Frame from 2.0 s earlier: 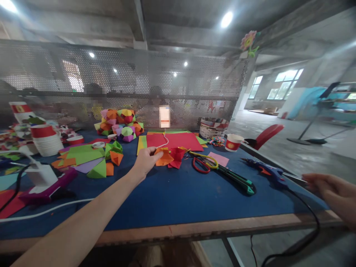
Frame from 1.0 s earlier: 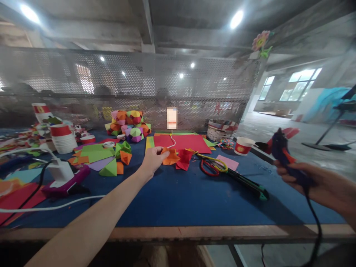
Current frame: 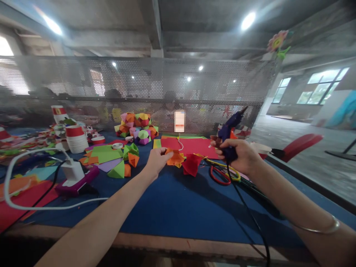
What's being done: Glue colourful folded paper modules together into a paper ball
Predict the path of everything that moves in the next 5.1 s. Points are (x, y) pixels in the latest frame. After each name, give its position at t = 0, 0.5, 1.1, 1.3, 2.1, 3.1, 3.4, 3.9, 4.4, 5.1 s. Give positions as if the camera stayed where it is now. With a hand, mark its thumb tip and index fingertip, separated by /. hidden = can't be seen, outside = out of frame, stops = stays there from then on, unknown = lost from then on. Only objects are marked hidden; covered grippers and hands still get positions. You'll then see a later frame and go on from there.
blue hot glue gun: (229, 132) (214, 140) (200, 160) (199, 161) (199, 161) (199, 160) (199, 161) (198, 160) (214, 148) (204, 158)
red, orange and yellow paper module cluster: (184, 162) (184, 161) (182, 165) (182, 165) (183, 165) (182, 164) (182, 164) (182, 164) (186, 164) (188, 170)
left hand: (174, 154)/(176, 153) (173, 154)/(174, 155) (174, 158)/(176, 159) (176, 159)/(176, 159) (176, 158)/(177, 159) (175, 156)/(174, 157) (176, 157)/(175, 158) (176, 157)/(175, 159) (181, 160)/(179, 162) (194, 171)/(189, 173)
right hand: (219, 146)/(216, 139) (208, 147)/(213, 152) (196, 165)/(196, 167) (196, 165)/(197, 166) (198, 165)/(196, 163) (199, 164)/(198, 163) (198, 164)/(197, 164) (199, 164)/(198, 164) (199, 155)/(203, 158) (191, 169)/(196, 171)

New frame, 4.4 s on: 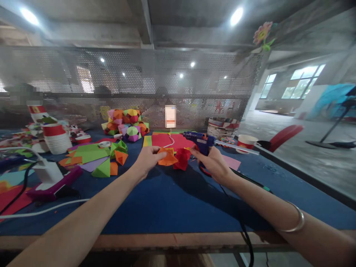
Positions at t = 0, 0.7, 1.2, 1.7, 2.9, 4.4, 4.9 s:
blue hot glue gun: (202, 141) (192, 151) stops
red, orange and yellow paper module cluster: (174, 158) (176, 164) (177, 165) (175, 165) (177, 165) (174, 161) (176, 161)
left hand: (170, 154)/(167, 157) (182, 165)/(177, 168) (181, 167)/(177, 170) (178, 168)/(177, 166) (183, 164)/(178, 166) (175, 160)/(172, 159) (175, 160)/(172, 160)
right hand: (188, 149)/(191, 152) (177, 162)/(185, 164) (178, 163)/(181, 161) (179, 158)/(178, 158) (182, 165)/(185, 164) (178, 158)/(181, 161) (173, 169)/(177, 162)

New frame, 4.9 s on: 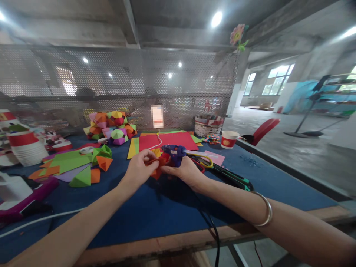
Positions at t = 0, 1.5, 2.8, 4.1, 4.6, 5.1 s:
blue hot glue gun: (175, 153) (176, 150) (173, 158) (174, 157) (181, 146) (177, 149)
right hand: (156, 170)/(161, 163) (165, 161)/(169, 162) (162, 164)/(162, 163) (163, 162)/(163, 162) (168, 153)/(171, 156) (162, 162)/(170, 159)

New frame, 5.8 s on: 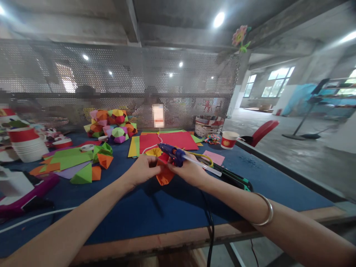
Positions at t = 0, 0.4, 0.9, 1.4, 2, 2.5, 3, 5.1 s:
red, orange and yellow paper module cluster: (163, 168) (161, 166) (162, 167) (162, 168) (160, 161) (164, 161) (160, 164) (157, 158)
right hand: (167, 163)/(169, 161) (165, 162)/(168, 163) (167, 167)/(168, 165) (166, 168)/(167, 165) (159, 166)/(161, 157) (170, 162)/(170, 159) (169, 168)/(170, 160) (165, 156)/(166, 159)

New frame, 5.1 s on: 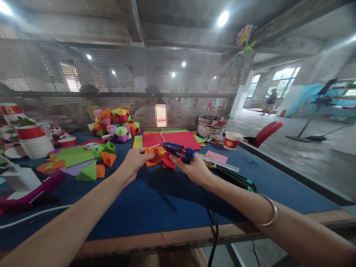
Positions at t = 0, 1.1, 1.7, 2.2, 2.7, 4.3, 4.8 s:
red, orange and yellow paper module cluster: (161, 157) (158, 158) (158, 157) (159, 158) (158, 156) (162, 165) (162, 162)
left hand: (160, 155)/(156, 155) (160, 156)/(157, 154) (157, 154)/(155, 152) (159, 155)/(157, 154) (157, 152)/(154, 151) (166, 171)/(168, 170) (163, 164)/(162, 166)
right hand: (168, 155)/(169, 158) (165, 163)/(168, 162) (166, 162)/(169, 164) (166, 162)/(169, 162) (169, 158)/(170, 160) (167, 163)/(171, 160) (171, 155)/(173, 157)

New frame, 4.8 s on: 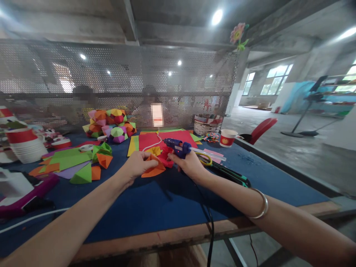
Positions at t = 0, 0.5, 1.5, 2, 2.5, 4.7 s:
red, orange and yellow paper module cluster: (157, 162) (156, 156) (160, 155) (158, 156) stops
left hand: (159, 164)/(158, 166) (151, 152)/(149, 153) (146, 147)/(145, 150) (116, 147)/(116, 150) (104, 153)/(93, 154) unknown
right hand: (166, 154)/(169, 156) (169, 151)/(170, 153) (168, 152)/(170, 153) (167, 153)/(169, 154) (167, 154)/(170, 157) (168, 162)/(165, 152)

